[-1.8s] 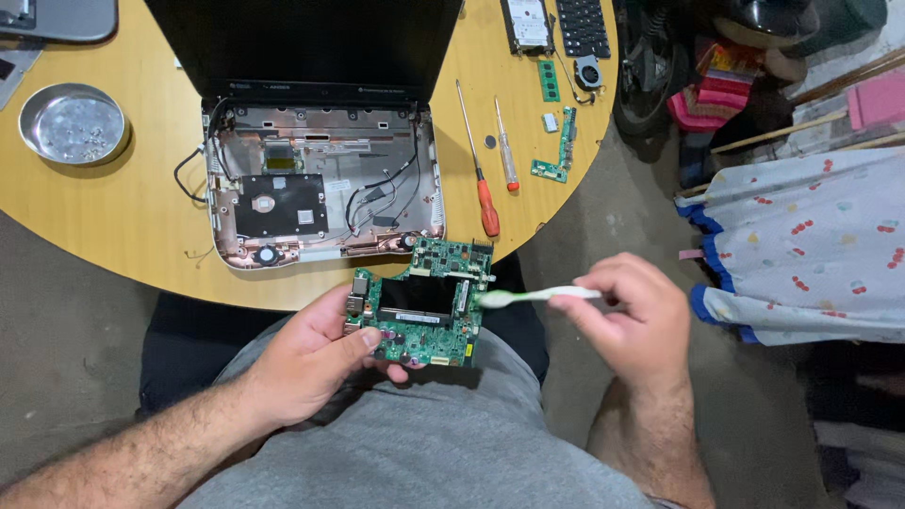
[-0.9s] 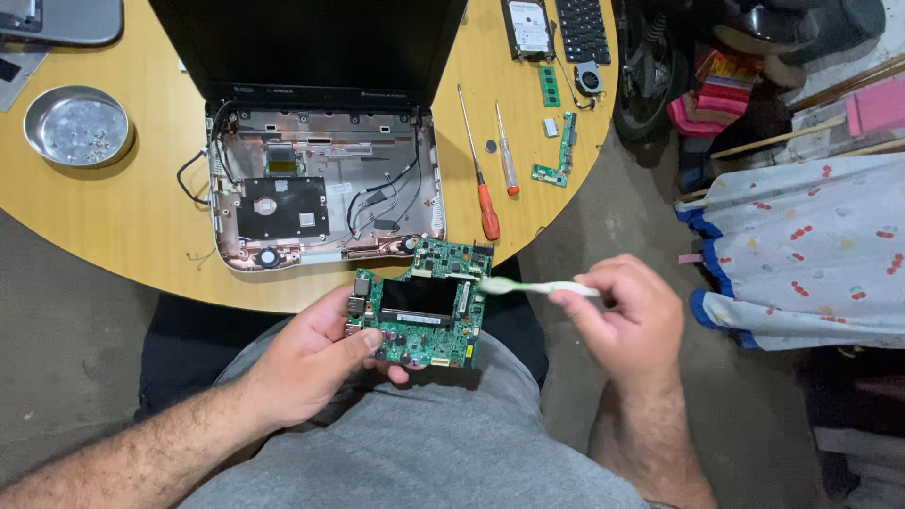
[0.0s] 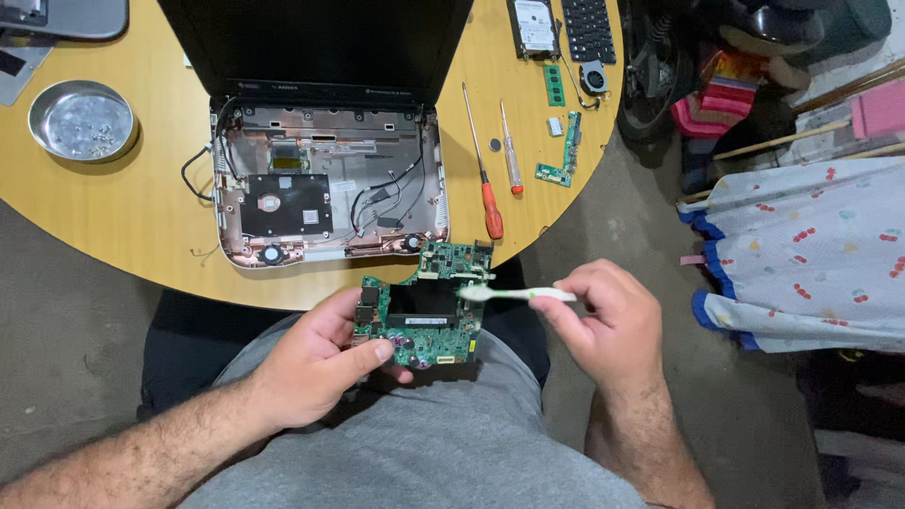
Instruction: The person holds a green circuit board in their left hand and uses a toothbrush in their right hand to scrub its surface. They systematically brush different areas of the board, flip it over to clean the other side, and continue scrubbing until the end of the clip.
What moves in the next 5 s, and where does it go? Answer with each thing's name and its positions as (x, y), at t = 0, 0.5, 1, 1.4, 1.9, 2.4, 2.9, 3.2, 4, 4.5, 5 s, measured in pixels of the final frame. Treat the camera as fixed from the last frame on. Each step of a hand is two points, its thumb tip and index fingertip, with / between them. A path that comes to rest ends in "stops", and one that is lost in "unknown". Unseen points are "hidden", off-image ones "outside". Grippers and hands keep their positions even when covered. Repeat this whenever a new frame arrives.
green circuit board: (424, 307) (422, 302) (417, 295) (419, 293) (413, 281) (410, 268) (410, 268) (406, 265) (417, 271) stops
white and green toothbrush: (526, 294) (542, 303) (535, 290) (522, 302) (545, 293) (513, 287) (502, 276) (499, 281) (494, 291) (478, 299) (522, 281)
left hand: (391, 348)/(406, 310) (388, 347)/(402, 303) (379, 336)/(402, 282) (381, 334)/(399, 282) (374, 325)/(392, 276) (376, 332)/(374, 271) (385, 336)/(374, 275) (384, 334)/(371, 272) (389, 335)/(384, 276) (390, 336)/(392, 279) (385, 336)/(384, 279)
right hand: (534, 295)/(559, 298) (545, 308)/(568, 304) (531, 301)/(552, 294) (527, 301)/(551, 295) (556, 293)/(570, 290) (539, 295)/(532, 284) (534, 291)/(528, 281) (525, 296)/(522, 292) (521, 301)/(518, 295) (518, 298)/(516, 290) (542, 296)/(540, 290)

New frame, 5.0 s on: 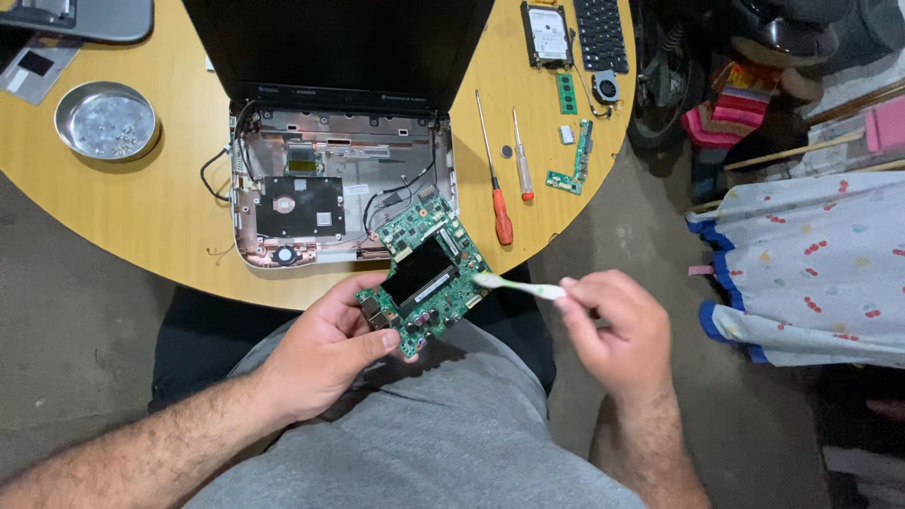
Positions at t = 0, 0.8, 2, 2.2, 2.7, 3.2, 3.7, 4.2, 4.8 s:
green circuit board: (424, 277) (422, 272) (415, 267) (417, 268) (419, 271) (415, 270) (418, 269) (415, 264) (402, 255)
white and green toothbrush: (532, 288) (521, 286) (525, 289) (532, 286) (512, 290) (573, 267) (524, 297) (530, 274) (487, 308)
left hand: (395, 340)/(395, 283) (396, 337)/(396, 283) (392, 335)/(387, 277) (393, 333)/(385, 274) (396, 337)/(388, 277) (393, 337)/(385, 279) (395, 337)/(387, 279) (394, 334)/(387, 275) (392, 329)/(374, 275)
right hand: (551, 303)/(550, 298) (545, 302)/(545, 299) (550, 303)/(549, 300) (553, 304)/(551, 302) (545, 301)/(544, 298) (600, 285)/(601, 279) (548, 308)/(550, 296) (555, 292)/(554, 284) (514, 316)/(513, 303)

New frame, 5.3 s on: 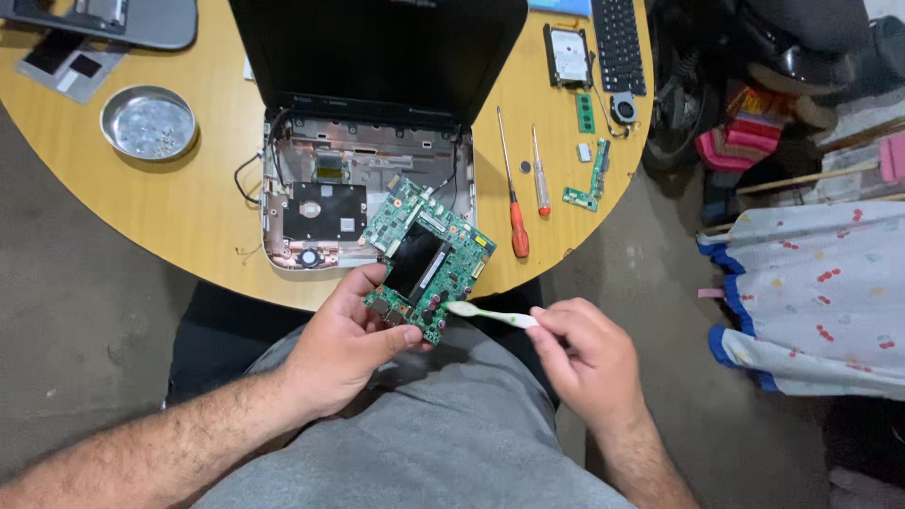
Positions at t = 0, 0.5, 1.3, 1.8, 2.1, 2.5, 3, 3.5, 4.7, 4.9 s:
green circuit board: (423, 260) (419, 249) (447, 277) (444, 275) (447, 277) (449, 273) (440, 272) (446, 271) (452, 282) (450, 283)
white and green toothbrush: (505, 317) (484, 335) (483, 332) (502, 318) (482, 328) (484, 323) (536, 306) (538, 295) (520, 305) (549, 291)
left hand: (415, 333)/(397, 279) (413, 315)/(396, 255) (420, 332)/(427, 285) (418, 333)/(429, 291) (417, 333)/(430, 291) (426, 350)/(426, 290) (412, 335)/(421, 291) (413, 332)/(426, 292) (415, 330)/(434, 300) (413, 332)/(433, 300)
right hand: (533, 328)/(532, 322) (518, 339)/(517, 323) (512, 331)/(530, 313) (516, 321)/(537, 305) (505, 330)/(524, 314) (508, 327)/(530, 311) (552, 305)/(574, 294) (551, 295)/(572, 284) (540, 303)/(561, 295) (555, 298)/(574, 287)

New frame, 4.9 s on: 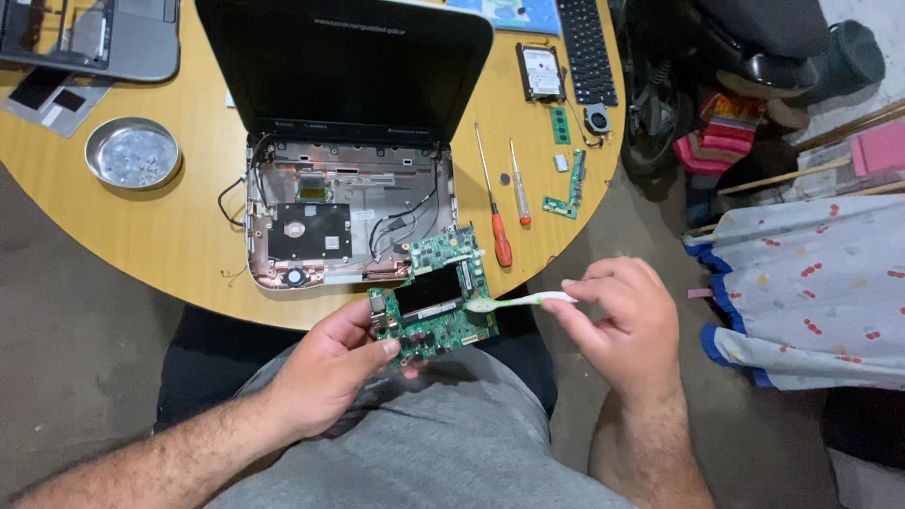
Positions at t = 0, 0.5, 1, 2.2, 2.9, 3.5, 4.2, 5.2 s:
green circuit board: (431, 297) (435, 303) (427, 298) (438, 311) (430, 290) (432, 308) (455, 345) (458, 347)
white and green toothbrush: (527, 300) (489, 322) (512, 301) (560, 277) (504, 315) (461, 313) (475, 301) (484, 287)
left hand: (397, 348)/(416, 315) (403, 351)/(420, 319) (397, 348)/(411, 322) (401, 355)/(420, 328) (400, 344)/(414, 309) (406, 370)/(416, 331) (399, 351)/(424, 321) (402, 349)/(434, 334)
right hand: (534, 306)/(551, 295) (517, 316)/(532, 305) (521, 306)/(540, 297) (579, 284)/(596, 280) (526, 320)/(535, 316) (499, 319)/(500, 308) (499, 287)/(515, 273) (495, 289)/(516, 275)

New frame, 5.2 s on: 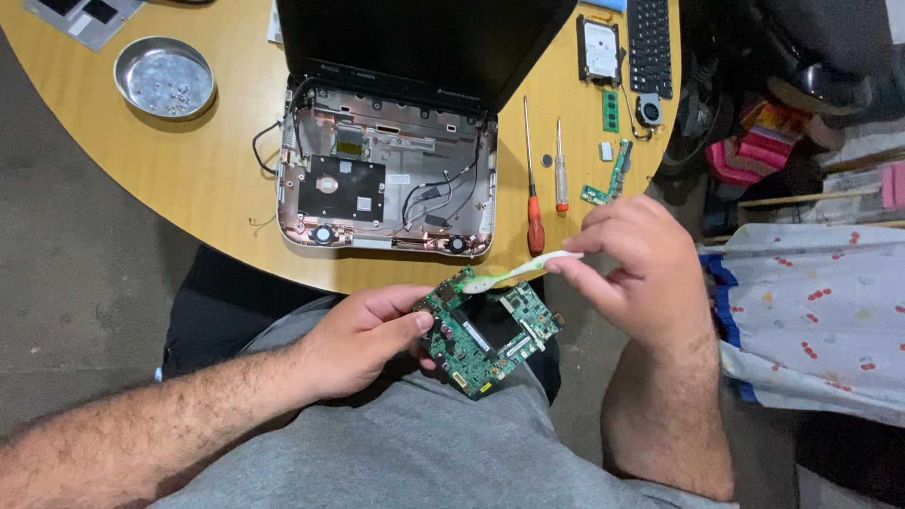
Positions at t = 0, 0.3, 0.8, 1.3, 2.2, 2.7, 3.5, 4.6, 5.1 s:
green circuit board: (488, 327) (485, 324) (477, 305) (468, 292) (465, 317) (467, 318) (459, 306) stops
white and green toothbrush: (526, 269) (515, 268) (560, 265) (597, 289) (541, 287) (550, 282) (583, 278) (628, 288) (582, 312)
left hand: (431, 321)/(463, 310) (431, 319)/(461, 314) (423, 308)/(449, 290) (428, 333)/(444, 276) (428, 335)/(444, 298) (430, 332)/(447, 297) (421, 321)/(439, 285) (420, 325)/(435, 289) (422, 320)/(436, 282)
right hand: (539, 272)/(561, 261) (528, 275)/(550, 265) (579, 266)/(598, 260) (622, 289)/(637, 285) (566, 288)/(585, 288) (575, 283)/(593, 286) (602, 283)/(622, 288) (647, 288)/(662, 293) (599, 311)/(616, 305)

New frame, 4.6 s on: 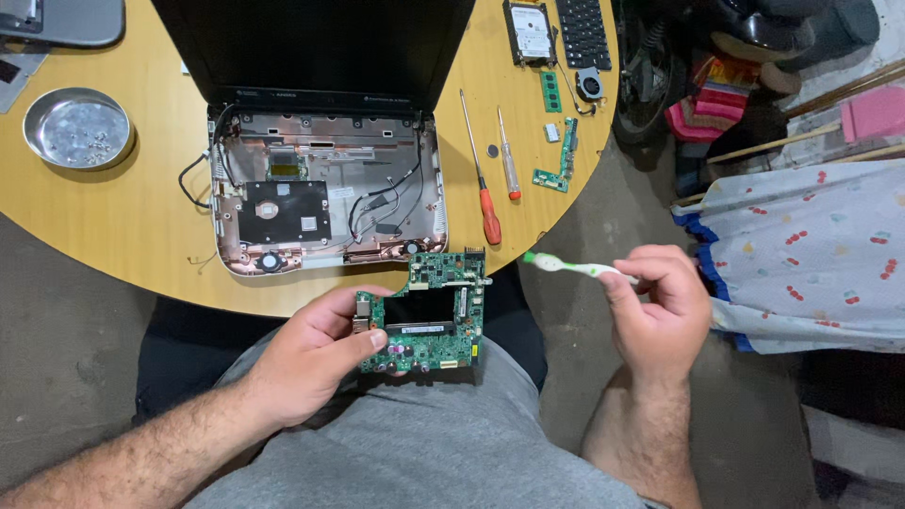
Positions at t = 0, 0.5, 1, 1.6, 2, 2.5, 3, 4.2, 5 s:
green circuit board: (420, 315) (418, 309) (422, 311) (415, 306) (408, 298) (407, 291) (404, 284) (395, 269) (408, 276)
white and green toothbrush: (584, 269) (540, 300) (530, 302) (546, 283) (534, 283) (514, 304) (524, 283) (536, 280) (502, 279)
left hand: (383, 338)/(395, 299) (383, 333)/(394, 292) (383, 335)/(396, 294) (381, 331)/(392, 292) (375, 323)/(388, 286) (376, 319)/(379, 275) (375, 315)/(378, 271) (366, 314)/(360, 267) (379, 329)/(372, 280)
right hand: (603, 266)/(617, 269) (556, 296)/(573, 288) (545, 298)/(562, 292) (563, 286)/(578, 286) (547, 289)/(564, 283) (536, 297)/(551, 293) (542, 288)/(557, 284) (552, 281)/(568, 275) (520, 284)/(529, 276)

